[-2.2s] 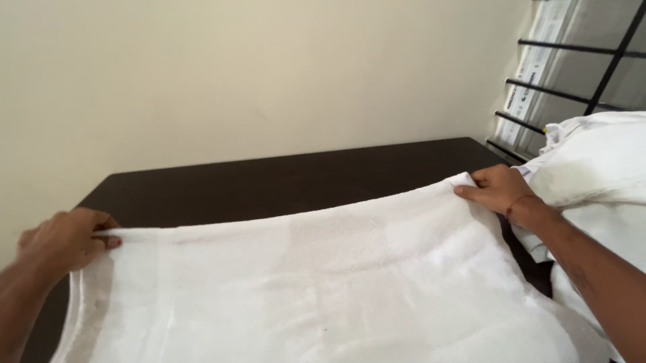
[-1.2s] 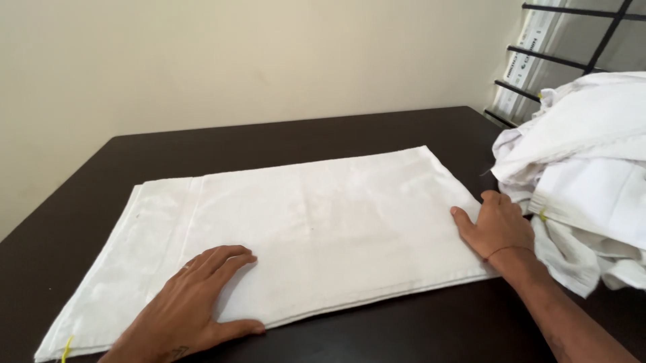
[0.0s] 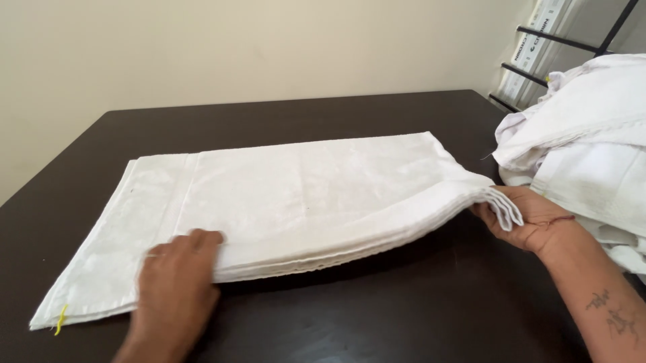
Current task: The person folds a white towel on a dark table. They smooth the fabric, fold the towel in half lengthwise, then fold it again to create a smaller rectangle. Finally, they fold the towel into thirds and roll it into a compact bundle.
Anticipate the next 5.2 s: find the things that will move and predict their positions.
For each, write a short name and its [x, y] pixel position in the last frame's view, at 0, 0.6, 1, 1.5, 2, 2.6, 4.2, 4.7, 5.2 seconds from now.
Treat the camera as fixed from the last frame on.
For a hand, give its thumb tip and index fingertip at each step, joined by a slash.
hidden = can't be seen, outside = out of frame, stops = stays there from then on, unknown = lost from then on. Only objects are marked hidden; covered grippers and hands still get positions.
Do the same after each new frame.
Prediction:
white towel: [293, 207] [295, 224] [300, 222] [299, 219] [300, 221] [292, 234] [304, 231] [305, 227] [310, 228]
left hand: [206, 284]/[218, 237] [129, 335]/[133, 295] [137, 305]/[132, 309] [127, 284]/[125, 291] [121, 314]/[123, 302] [99, 236]/[86, 227] unknown
right hand: [484, 183]/[473, 188] [475, 226]/[497, 209] [389, 300]/[379, 262] [374, 251]/[376, 245] [494, 253]/[486, 243] [471, 139]/[472, 144] [539, 247]/[531, 247] [532, 259]/[534, 262] [525, 276]/[528, 265]

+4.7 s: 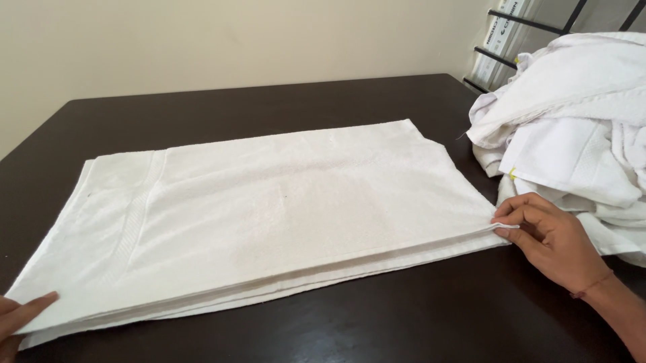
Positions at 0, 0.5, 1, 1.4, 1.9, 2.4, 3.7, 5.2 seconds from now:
right hand: [497, 229]/[499, 232] [491, 246]/[494, 235] [360, 267]/[364, 253] [365, 269]/[363, 248] [370, 267]/[367, 258] [368, 268]/[370, 261] [491, 230]/[484, 223] [506, 215]/[504, 212]

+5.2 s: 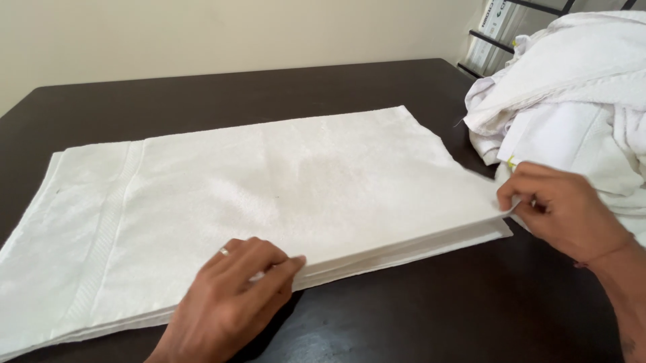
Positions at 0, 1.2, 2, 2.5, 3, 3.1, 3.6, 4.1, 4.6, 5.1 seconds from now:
white towel: [268, 202] [264, 198] [259, 193] [258, 194] [259, 192] [258, 193] [259, 196] [254, 198] [255, 201] [263, 200]
left hand: [290, 281]/[299, 264] [237, 162]/[211, 142] [56, 162]/[28, 175] [48, 152]/[25, 164] [62, 159]/[45, 155] [58, 158]/[38, 158] [66, 172]/[55, 168] [33, 154]/[15, 151] [25, 154]/[19, 168] [46, 177]/[42, 154]
right hand: [508, 209]/[505, 206] [401, 122]/[406, 115] [396, 94]/[410, 95] [399, 95]/[401, 98] [400, 96]/[407, 91] [401, 95]/[408, 92] [400, 98]/[408, 96] [401, 97]/[410, 93] [400, 102]/[410, 95] [407, 106]/[399, 101]

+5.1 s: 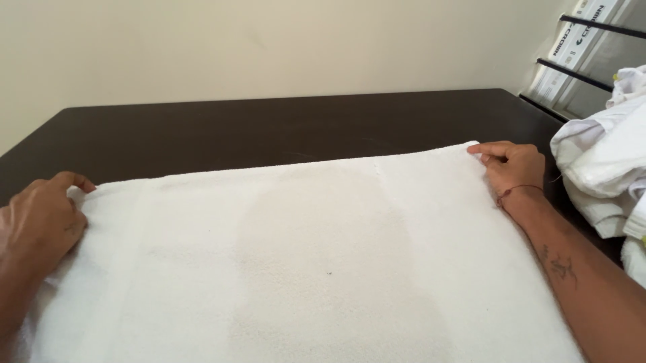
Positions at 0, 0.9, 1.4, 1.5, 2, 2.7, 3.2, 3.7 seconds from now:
white towel: [311, 268] [286, 296] stops
left hand: [80, 218]/[80, 191] [42, 260]/outside outside outside [64, 347]/[48, 319] [268, 321]/[235, 265] [320, 316]/[319, 311] [300, 320]/[312, 313]
right hand: [483, 158]/[473, 151] [428, 187]/[431, 171] [450, 225]/[452, 201] [458, 231]/[460, 201] [463, 234]/[464, 217] outside [376, 313]/[377, 361] [371, 319]/outside

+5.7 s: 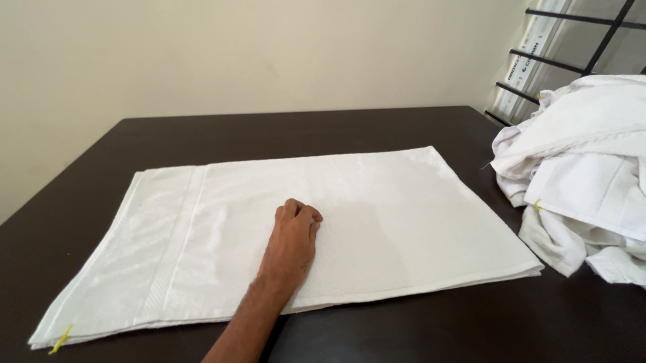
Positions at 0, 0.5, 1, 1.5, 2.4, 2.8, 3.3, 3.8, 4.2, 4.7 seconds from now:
white towel: [298, 232] [298, 232] [298, 232] [298, 232] [299, 232] [301, 241] stops
left hand: [317, 223]/[317, 223] [316, 223]/[316, 223] [334, 234]/[314, 216] [323, 243]/[298, 212] [117, 271]/[72, 304] [104, 277]/[58, 297] [111, 296]/[54, 289] [237, 249]/[200, 222] [170, 254]/[159, 233] [303, 248]/[287, 221]

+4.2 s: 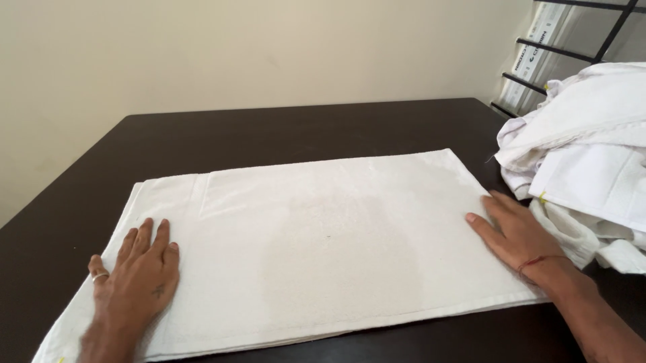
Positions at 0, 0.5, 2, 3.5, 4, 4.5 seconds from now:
white towel: [311, 242] [311, 241] [332, 237] [291, 249] [288, 250] [311, 245]
left hand: [176, 250]/[165, 228] [310, 245]/[294, 216] [432, 235]/[398, 199] [353, 198]/[327, 178] [379, 208]/[343, 199] [451, 180]/[407, 150]
right hand: [473, 222]/[490, 199] [492, 235]/[522, 238] [538, 184]/[488, 182] [414, 202]/[409, 186] [411, 210]/[410, 189] [453, 201]/[438, 188]

